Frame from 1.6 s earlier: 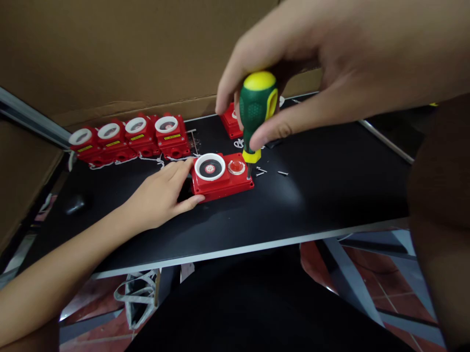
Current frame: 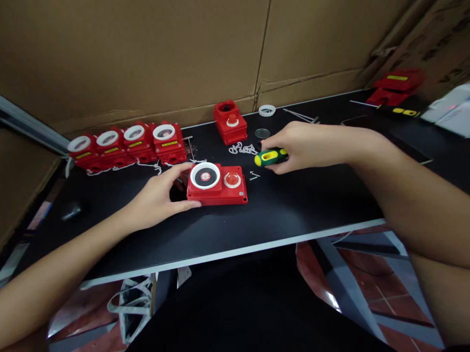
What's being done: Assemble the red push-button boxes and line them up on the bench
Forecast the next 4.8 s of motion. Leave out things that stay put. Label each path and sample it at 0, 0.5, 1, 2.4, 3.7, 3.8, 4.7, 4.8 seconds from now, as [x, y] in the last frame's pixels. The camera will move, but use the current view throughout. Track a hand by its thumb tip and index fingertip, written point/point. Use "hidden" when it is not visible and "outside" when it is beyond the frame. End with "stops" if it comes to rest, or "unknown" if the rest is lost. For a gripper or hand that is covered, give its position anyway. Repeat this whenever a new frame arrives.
green and yellow screwdriver: [271, 156] [263, 144] [255, 158] [257, 166] [257, 123] [269, 113] [286, 111] [288, 110]
left hand: [207, 204]/[197, 167] [206, 208]/[196, 166] [205, 203]/[196, 166] [205, 208]/[200, 168] [206, 208]/[201, 169] [206, 208]/[202, 169] [205, 211]/[204, 172] [205, 212]/[205, 173]
right hand: [269, 169]/[279, 164] [239, 165]/[248, 158] [243, 170]/[238, 162] [242, 175]/[242, 172] [246, 143]/[245, 141] [253, 132]/[255, 133] [272, 135]/[254, 142] [271, 134]/[255, 142]

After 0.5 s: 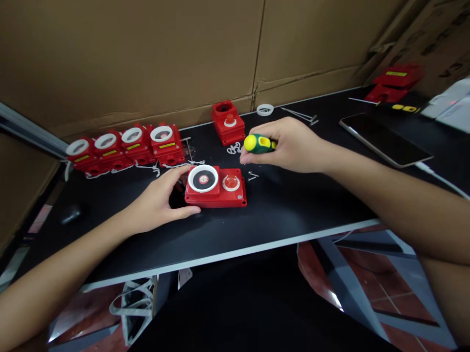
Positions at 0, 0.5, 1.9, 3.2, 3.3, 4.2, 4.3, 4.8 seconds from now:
green and yellow screwdriver: [260, 144] [252, 159] [255, 166] [254, 123] [265, 113] [281, 111] [283, 110] [279, 110]
left hand: [204, 210]/[194, 168] [203, 204]/[195, 167] [204, 209]/[198, 169] [204, 209]/[199, 170] [205, 210]/[201, 170] stops
right hand: [236, 165]/[245, 159] [241, 170]/[236, 163] [240, 175]/[240, 172] [243, 143]/[242, 142] [249, 133]/[252, 134] [267, 136]/[250, 142] [266, 135]/[251, 142] [263, 138]/[240, 140]

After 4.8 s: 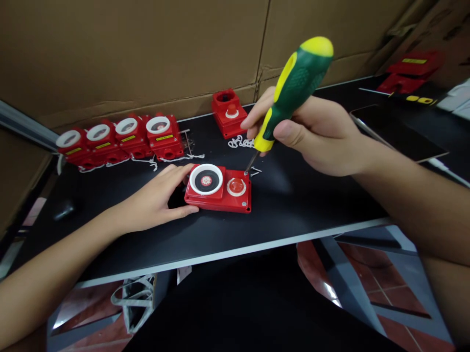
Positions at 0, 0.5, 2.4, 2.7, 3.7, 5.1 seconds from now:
green and yellow screwdriver: [291, 96] [280, 106] hidden [283, 100] [289, 107] [275, 111]
right hand: [272, 129]/[244, 132] [260, 158]/[241, 137] unknown

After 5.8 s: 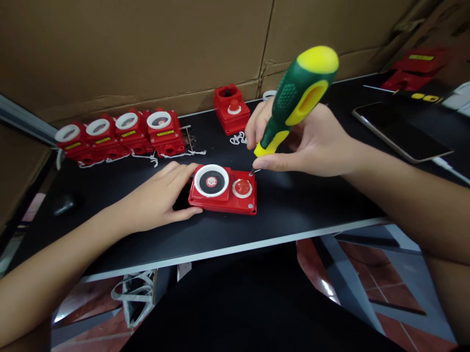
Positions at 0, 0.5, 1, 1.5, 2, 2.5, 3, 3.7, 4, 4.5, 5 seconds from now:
green and yellow screwdriver: [292, 103] [290, 100] [294, 103] [289, 101] [289, 102] [289, 103] [304, 98] [290, 95] [289, 93] [295, 93] [292, 90]
small silver screw: [250, 175] [251, 175] [251, 176] [251, 175] [251, 175] hidden hidden [259, 171] [257, 168] stops
left hand: [206, 210]/[206, 175] [206, 209]/[205, 174] [206, 209]/[205, 174] [204, 209]/[205, 173] [204, 209]/[204, 173] [205, 209]/[204, 173] [200, 202]/[204, 183] [202, 206]/[200, 188] stops
right hand: [251, 182]/[259, 145] [266, 173]/[241, 153] [259, 189]/[256, 157] [267, 162]/[240, 147] [257, 178]/[256, 145] [243, 185]/[260, 141] [242, 184]/[273, 136] [261, 175]/[262, 137] [247, 177]/[265, 127] [268, 162]/[258, 144] [255, 169]/[261, 130]

